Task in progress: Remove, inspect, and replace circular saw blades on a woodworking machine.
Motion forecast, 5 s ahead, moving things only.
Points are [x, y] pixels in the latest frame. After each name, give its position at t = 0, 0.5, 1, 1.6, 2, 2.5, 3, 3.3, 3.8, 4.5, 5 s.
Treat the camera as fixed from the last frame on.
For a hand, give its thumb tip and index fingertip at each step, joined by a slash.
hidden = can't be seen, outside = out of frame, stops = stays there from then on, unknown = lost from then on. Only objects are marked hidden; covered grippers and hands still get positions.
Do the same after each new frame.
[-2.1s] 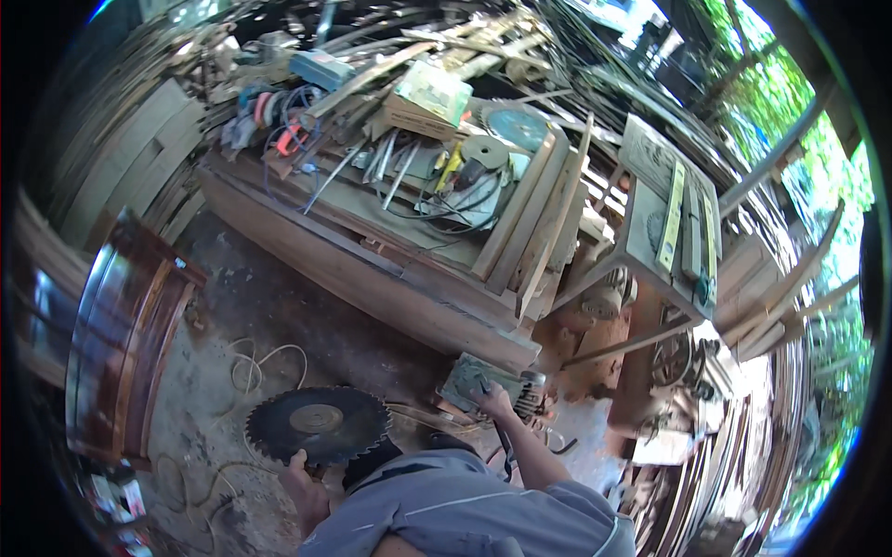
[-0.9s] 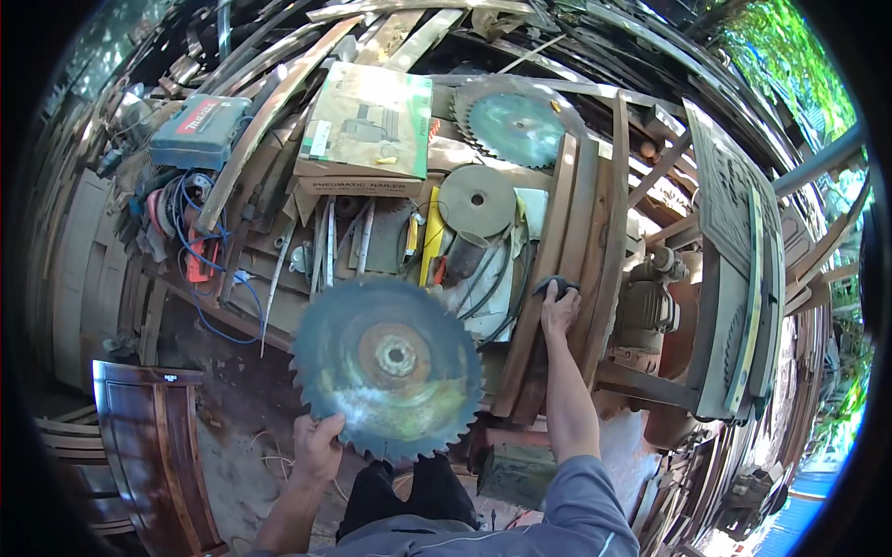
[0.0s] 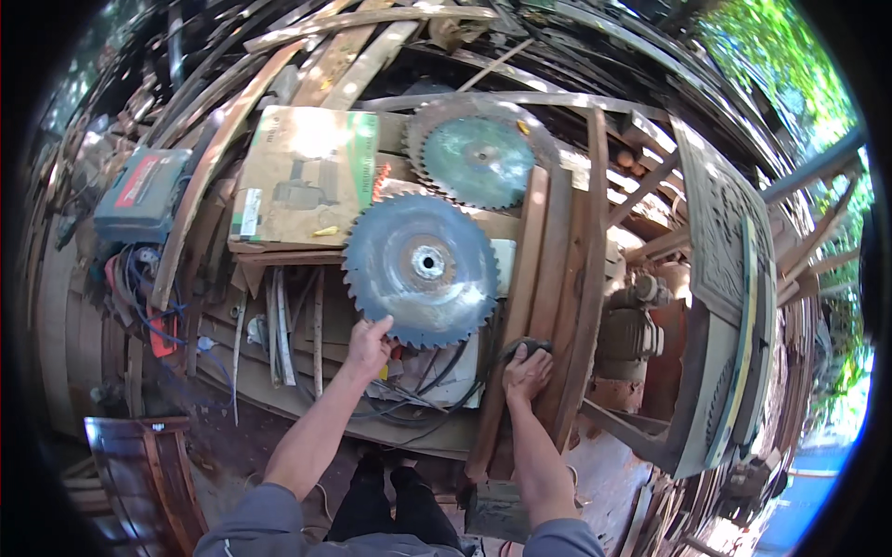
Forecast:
dark steel circular saw blade with blue mark: [481, 159] [481, 159] [481, 159] [492, 146] [481, 142] [403, 377] [476, 442] [492, 429] [485, 423] stops
claw hammer: [527, 350] [530, 354] [524, 354] [524, 355] [520, 351] [523, 345] [545, 456] [521, 459] [504, 439] [502, 437] [511, 444]
left hand: [389, 317]/[394, 310] [360, 226]/[362, 217] [415, 173]/[416, 178] [449, 147]/[442, 143] [418, 128]/[412, 120] [289, 407]/[287, 390] [395, 448]/[389, 444] [424, 430]/[424, 418] [419, 426]/[419, 416] stops
right hand: [523, 346]/[536, 354] [525, 349]/[537, 359] [513, 349]/[524, 358] [519, 353]/[532, 363] [517, 349]/[529, 356] [517, 350]/[535, 347] [544, 458]/[531, 458] [510, 460]/[513, 449] [497, 438]/[508, 425] stops

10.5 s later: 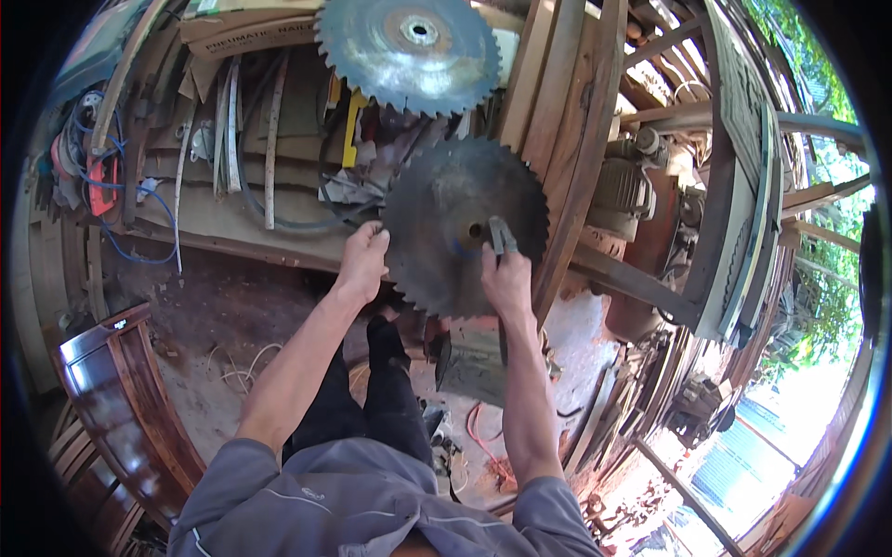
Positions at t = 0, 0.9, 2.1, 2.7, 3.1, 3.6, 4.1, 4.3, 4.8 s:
dark steel circular saw blade with blue mark: [471, 230] [484, 232] [443, 272] [437, 276] [436, 269] [360, 272] [349, 292] [345, 302] [354, 300]
claw hammer: [502, 241] [524, 303] [531, 348] [522, 353] [523, 360] [392, 374] [495, 365] [474, 365] [449, 350]
left hand: [387, 229]/[392, 224] [424, 233]/[426, 236] [421, 370]/[444, 346] [434, 287]/[436, 279] [417, 278]/[420, 276] [363, 282]/[379, 279] [318, 313]/[336, 312] [323, 329]/[341, 329] [328, 332]/[349, 330]
right hand: [493, 244]/[499, 232] [513, 292]/[507, 301] [516, 332]/[519, 318] [504, 341]/[511, 327] [480, 347]/[500, 331] [350, 388]/[377, 355] [477, 353]/[484, 360] [453, 358]/[450, 357] [425, 342]/[432, 353]

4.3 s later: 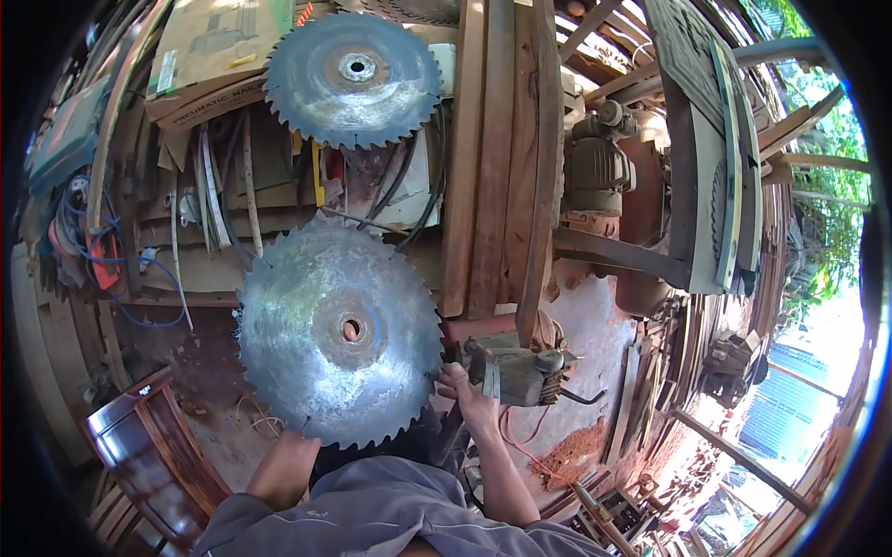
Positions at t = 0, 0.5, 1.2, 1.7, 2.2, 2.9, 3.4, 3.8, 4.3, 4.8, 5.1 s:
dark steel circular saw blade with blue mark: [347, 331] [355, 329] [331, 334] [426, 275] [423, 270] [426, 267] [441, 252] stops
claw hammer: [478, 370] [454, 361] [417, 377] [489, 354] [482, 350] [481, 355] [481, 360] [482, 320] [465, 277] [478, 272] [475, 269]
left hand: [332, 360]/[349, 358] [336, 361]/[356, 357] [290, 366]/[310, 364] [367, 276]/[391, 274] [329, 277]/[364, 272] [354, 289]/[354, 309] [365, 245]/[371, 256] [370, 245]/[367, 254] [371, 244]/[376, 245] [416, 268]/[423, 254] [396, 263]/[420, 252]
right hand: [456, 367]/[455, 367] [429, 357]/[439, 366] [394, 373]/[407, 371] [474, 337]/[484, 338] [467, 334]/[479, 327] [469, 339]/[480, 333] [472, 341]/[472, 344] [473, 318]/[463, 314] [459, 275]/[449, 284] [473, 273]/[463, 291] [472, 267]/[461, 275]

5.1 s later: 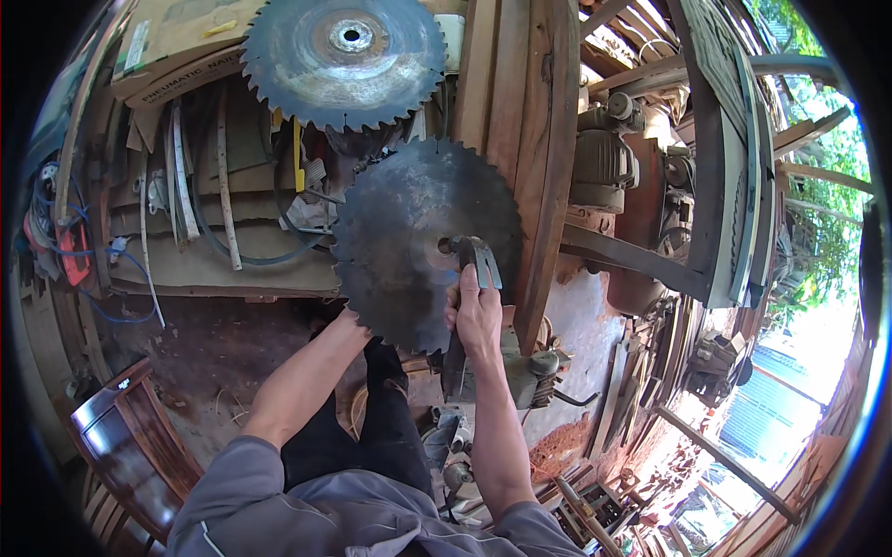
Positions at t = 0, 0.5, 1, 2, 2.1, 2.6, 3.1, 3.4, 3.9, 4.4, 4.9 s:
blue-grey circular saw blade with bright hub: [350, 42] [350, 42] [350, 42] [350, 42] [350, 42] [350, 42] [350, 42] [350, 42] [350, 42] [346, 45] outside
claw hammer: [474, 267] [474, 272] [477, 269] [519, 297] [518, 330] [503, 341] [479, 224] [473, 209] [466, 201] [467, 207] [468, 211]
left hand: [382, 257]/[409, 245] [391, 257]/[416, 246] [395, 267]/[419, 258] [392, 260]/[412, 256] [388, 257]/[409, 253] [339, 250]/[346, 239] [330, 247]/[331, 240] [316, 255]/[319, 251] [259, 166]/[265, 151] [291, 100]/[296, 108] outside/[299, 4]
right hand: [471, 265]/[456, 273] [464, 275]/[464, 274] [464, 272]/[458, 281] [494, 296]/[495, 295] [488, 322]/[495, 317] [483, 335]/[485, 342] [465, 232]/[489, 239] [454, 216]/[483, 223] [437, 210]/[477, 217] [436, 216]/[477, 221] [437, 221]/[477, 226]

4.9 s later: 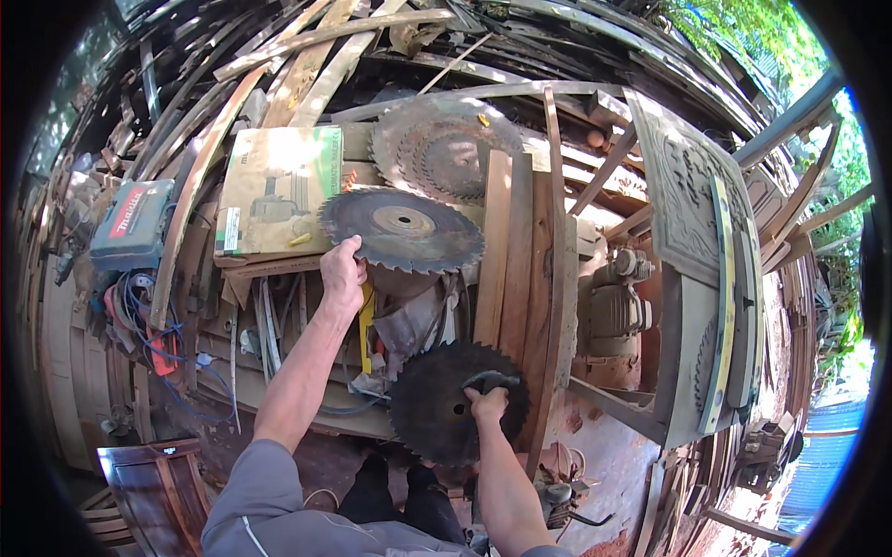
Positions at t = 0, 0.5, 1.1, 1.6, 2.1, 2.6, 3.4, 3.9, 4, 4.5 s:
blue-grey circular saw blade with bright hub: [403, 224] [401, 221] [402, 231] [401, 234] [401, 235] [401, 234] [407, 209] [429, 120] [433, 116] [441, 133]
left hand: [356, 237]/[357, 249] [382, 253]/[384, 264] [384, 282]/[385, 297] [384, 294]/[384, 311] [383, 295]/[381, 315] [383, 293]/[380, 310] [379, 231]/[374, 247] [419, 125]/[413, 136] [430, 120]/[424, 133] [437, 152]/[434, 163]

